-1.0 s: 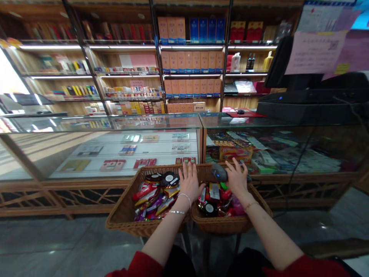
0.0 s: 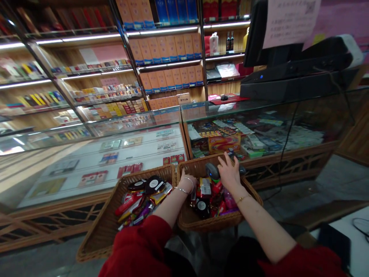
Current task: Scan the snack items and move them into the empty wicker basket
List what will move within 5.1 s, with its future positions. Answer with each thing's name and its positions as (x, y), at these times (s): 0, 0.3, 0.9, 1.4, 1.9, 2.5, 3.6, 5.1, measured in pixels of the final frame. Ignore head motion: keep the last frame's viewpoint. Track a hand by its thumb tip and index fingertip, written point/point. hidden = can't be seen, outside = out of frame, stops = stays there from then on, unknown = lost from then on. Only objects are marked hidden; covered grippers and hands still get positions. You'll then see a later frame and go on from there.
long red snack bar with barcode: (194, 192) (193, 193) (194, 189) (203, 180) (204, 180) (197, 164) (192, 165) (192, 166)
left hand: (195, 185)/(199, 185) (197, 185)/(199, 188) (192, 182)/(193, 181) (201, 190)/(199, 181) (198, 187)/(200, 183) (191, 169)/(192, 162) (184, 169)/(187, 162) (183, 169)/(188, 162)

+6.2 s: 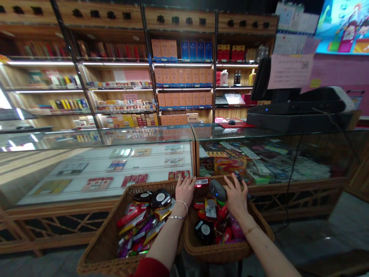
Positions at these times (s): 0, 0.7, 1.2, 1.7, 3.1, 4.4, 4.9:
gray handheld barcode scanner: (218, 191) (217, 188) (213, 189) (205, 191) (207, 196) (225, 194) (226, 195)
long red snack bar with barcode: (201, 182) (200, 180) (195, 182) (184, 186) (163, 214) stops
left hand: (193, 185)/(197, 178) (192, 185)/(197, 177) (188, 187)/(192, 178) (177, 192)/(181, 182) (160, 208)/(153, 189) (208, 224)/(210, 191) (213, 227)/(213, 192)
right hand: (227, 193)/(222, 188) (228, 190)/(221, 186) (224, 190)/(217, 186) (215, 192)/(209, 189) (216, 199)/(210, 194) (235, 194)/(230, 191) (237, 196)/(231, 192)

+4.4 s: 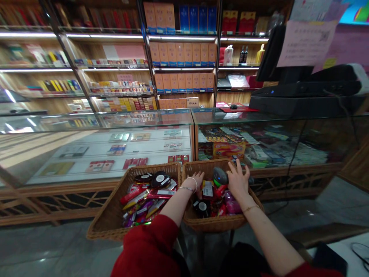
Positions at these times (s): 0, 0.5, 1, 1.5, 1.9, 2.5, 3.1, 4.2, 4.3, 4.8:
gray handheld barcode scanner: (221, 176) (222, 177) (222, 177) (220, 175) (217, 175) (214, 179) stops
yellow and dark red snack packet with white label: (208, 189) (208, 189) (208, 187) (203, 170) (199, 168) stops
left hand: (203, 202)/(207, 173) (208, 205)/(209, 175) (207, 202)/(210, 177) (201, 185)/(202, 158) (197, 180)/(196, 157) stops
right hand: (230, 176)/(226, 174) (233, 178)/(227, 175) (232, 178)/(227, 175) (230, 177)/(224, 172) (227, 177)/(220, 172) (223, 180)/(216, 175) stops

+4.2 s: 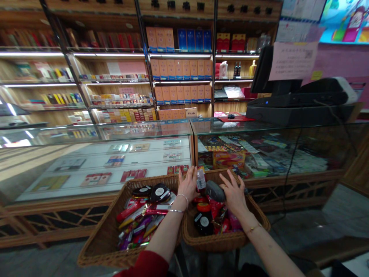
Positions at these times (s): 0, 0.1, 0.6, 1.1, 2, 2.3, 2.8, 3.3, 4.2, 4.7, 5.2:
gray handheld barcode scanner: (216, 192) (216, 191) (216, 191) (215, 189) (209, 189) (204, 191) (202, 191) (199, 193) (200, 193) (206, 189) (218, 188)
yellow and dark red snack packet with white label: (201, 179) (201, 179) (200, 180) (199, 178) (191, 180) (189, 181) (179, 184) (166, 195) (138, 226) stops
left hand: (200, 191)/(197, 168) (200, 191)/(197, 168) (199, 192)/(197, 168) (198, 192)/(196, 167) (190, 194)/(188, 169) (189, 196)/(183, 170) (180, 200)/(170, 173) (164, 214)/(158, 182) (147, 215)/(138, 188) unknown
right hand: (227, 192)/(219, 188) (227, 192)/(219, 188) (226, 192)/(219, 188) (225, 190)/(219, 187) (220, 191)/(213, 187) (214, 191)/(208, 189) (212, 193)/(205, 188) (209, 193)/(203, 190) (210, 195)/(204, 190) (216, 193)/(210, 187) (228, 189)/(222, 185)

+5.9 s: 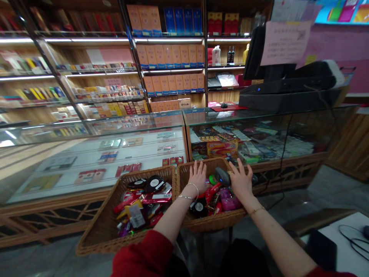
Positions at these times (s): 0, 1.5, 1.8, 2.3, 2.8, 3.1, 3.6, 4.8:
gray handheld barcode scanner: (223, 176) (224, 177) (222, 177) (213, 175) (204, 176) stops
small bright red snack pack: (212, 192) (210, 189) (200, 170) (189, 169) stops
left hand: (212, 186)/(206, 166) (208, 182)/(206, 179) (196, 174)/(197, 168) (186, 173)/(187, 165) stops
right hand: (232, 176)/(227, 174) (234, 177)/(228, 174) (233, 178)/(227, 174) (223, 175)/(217, 171) (214, 177)/(207, 174) stops

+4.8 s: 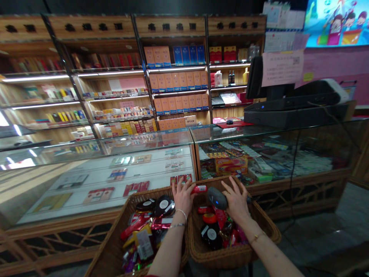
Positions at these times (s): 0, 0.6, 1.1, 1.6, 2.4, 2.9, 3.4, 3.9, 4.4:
gray handheld barcode scanner: (217, 198) (217, 198) (218, 197) (218, 196) (218, 192) (214, 193) (208, 194) (202, 196) (197, 198)
small bright red snack pack: (199, 189) (199, 189) (199, 189) (200, 188) (199, 186) (196, 186) (189, 188) (179, 191) (166, 196)
left hand: (195, 194)/(196, 184) (195, 193)/(196, 185) (195, 193)/(196, 184) (195, 193)/(196, 184) (195, 191)/(195, 183) (192, 192)/(192, 183) (187, 194)/(186, 185) (176, 198)/(176, 189) (163, 202)/(161, 194)
right hand: (227, 199)/(221, 196) (228, 200)/(221, 197) (229, 199)/(221, 195) (228, 197)/(221, 195) (230, 195)/(222, 191) (225, 196)/(218, 190) (219, 197)/(212, 191) (214, 199)/(206, 193) (208, 200)/(201, 194)

